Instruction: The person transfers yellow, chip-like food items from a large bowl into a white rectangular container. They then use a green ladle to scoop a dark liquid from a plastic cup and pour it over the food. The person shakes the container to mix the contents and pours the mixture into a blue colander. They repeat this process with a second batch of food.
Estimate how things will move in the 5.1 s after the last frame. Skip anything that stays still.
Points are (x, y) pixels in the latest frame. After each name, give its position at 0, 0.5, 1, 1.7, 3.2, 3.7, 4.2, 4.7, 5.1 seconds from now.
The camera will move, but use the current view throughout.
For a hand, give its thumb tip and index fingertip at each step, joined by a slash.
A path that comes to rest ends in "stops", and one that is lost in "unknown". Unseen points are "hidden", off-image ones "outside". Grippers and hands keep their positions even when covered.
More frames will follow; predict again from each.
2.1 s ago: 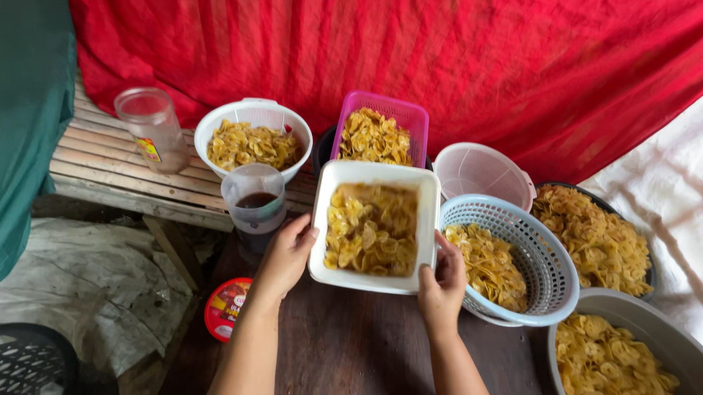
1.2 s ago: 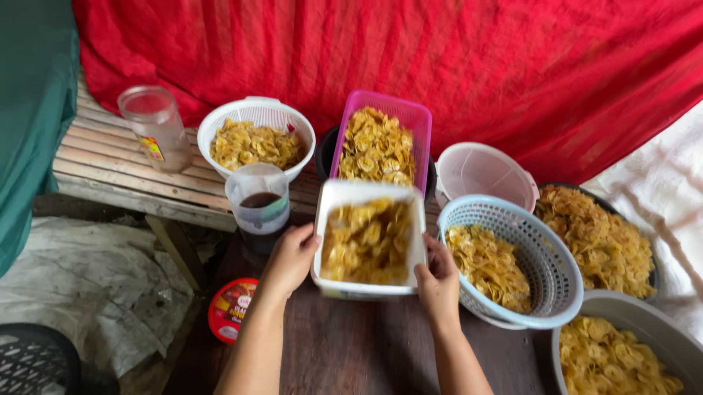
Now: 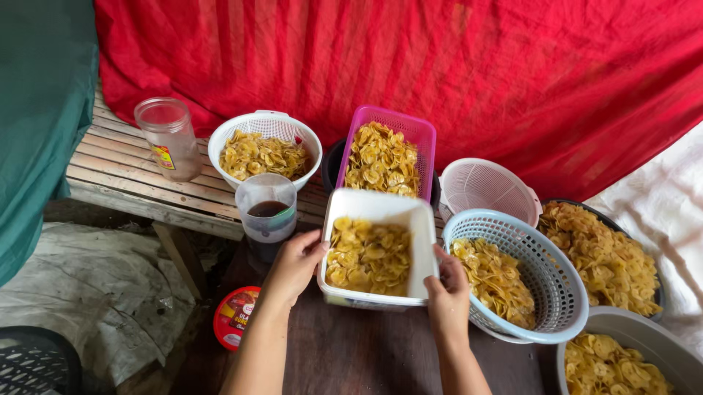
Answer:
white rectangular plastic container: (377, 249) (372, 258) (374, 251) (384, 239) (371, 259) (372, 248) (376, 235) stops

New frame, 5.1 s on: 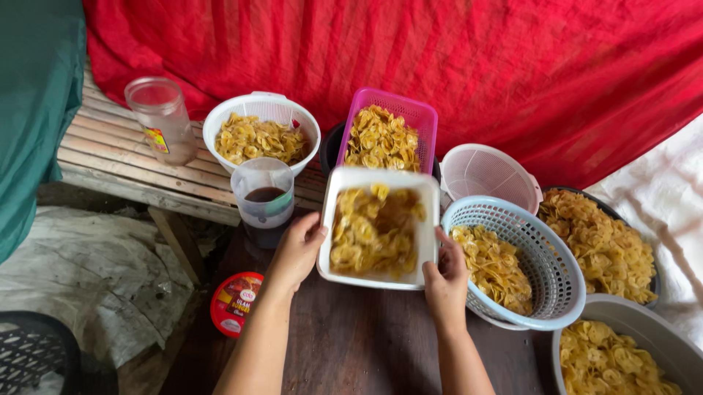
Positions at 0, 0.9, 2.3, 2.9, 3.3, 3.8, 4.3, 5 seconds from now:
white rectangular plastic container: (378, 228) (374, 248) (380, 234) (380, 240) (371, 243) (379, 225) (384, 223) (378, 250)

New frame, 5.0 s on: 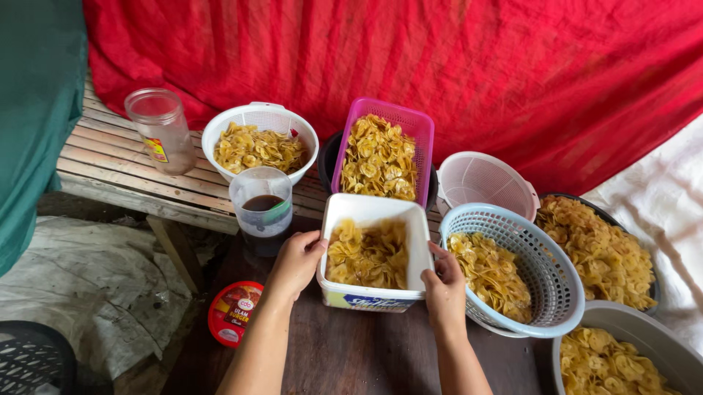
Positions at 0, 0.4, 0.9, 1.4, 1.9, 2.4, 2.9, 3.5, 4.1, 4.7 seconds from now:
white rectangular plastic container: (375, 252) (375, 227) (378, 231) (376, 237) (374, 246) (370, 249) (373, 236) (373, 251) (376, 244) (378, 232)

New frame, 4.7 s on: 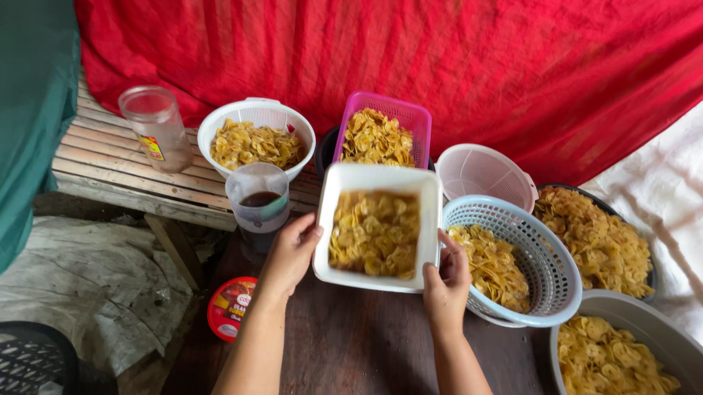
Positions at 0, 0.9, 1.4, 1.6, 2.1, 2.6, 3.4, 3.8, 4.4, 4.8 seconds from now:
white rectangular plastic container: (377, 228) (372, 221) (376, 224) (372, 232) (371, 247) (367, 243) (368, 241) (374, 230) (374, 225) (370, 248)

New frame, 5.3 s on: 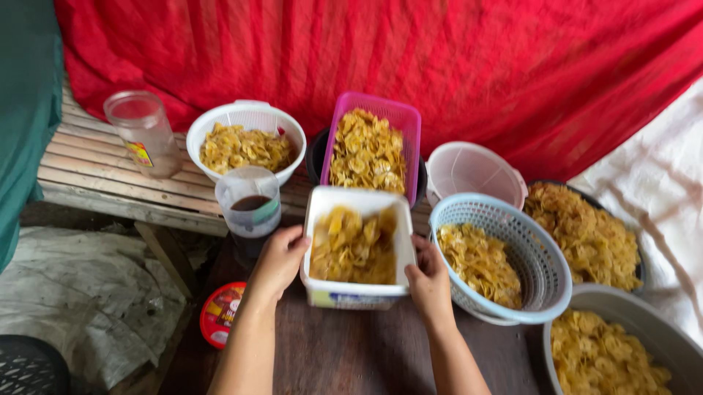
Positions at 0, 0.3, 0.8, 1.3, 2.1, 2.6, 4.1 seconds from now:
white rectangular plastic container: (357, 247) (359, 249) (361, 239) (366, 226) (365, 226) (367, 226) (363, 246)
left hand: (311, 237)/(316, 231) (315, 233)/(318, 229) (313, 238)/(319, 231) (312, 233)/(315, 220) (312, 238)/(315, 226) (311, 232)/(312, 217) (320, 238)/(323, 235)

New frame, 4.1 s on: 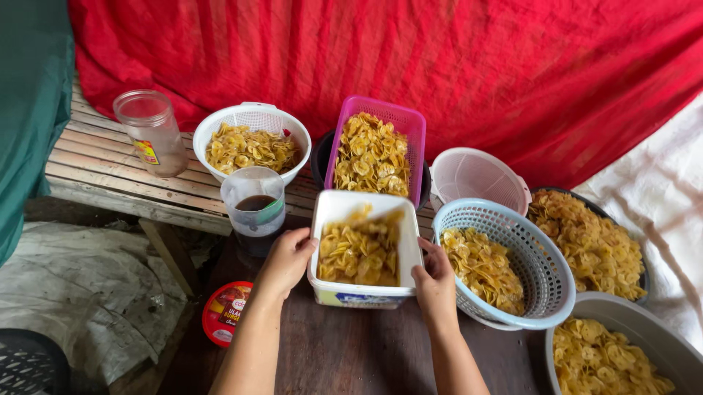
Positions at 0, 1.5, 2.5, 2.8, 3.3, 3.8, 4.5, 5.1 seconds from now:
white rectangular plastic container: (365, 248) (370, 228) (544, 186) (558, 192) (560, 222) (568, 227) (575, 232) (587, 228)
left hand: (322, 240)/(325, 236) (314, 237)/(316, 229) (444, 224)/(418, 196) (430, 239)/(429, 228) (433, 241)/(433, 232) (428, 240)/(428, 232) (434, 240)/(434, 231) (433, 244)/(432, 232)
right hand: (416, 267)/(422, 235) (418, 269)/(427, 238) (586, 214)/(596, 171) (566, 232)/(558, 200) (582, 262)/(557, 238) (594, 278)/(578, 252) (602, 274)/(585, 245) (612, 277)/(600, 243)

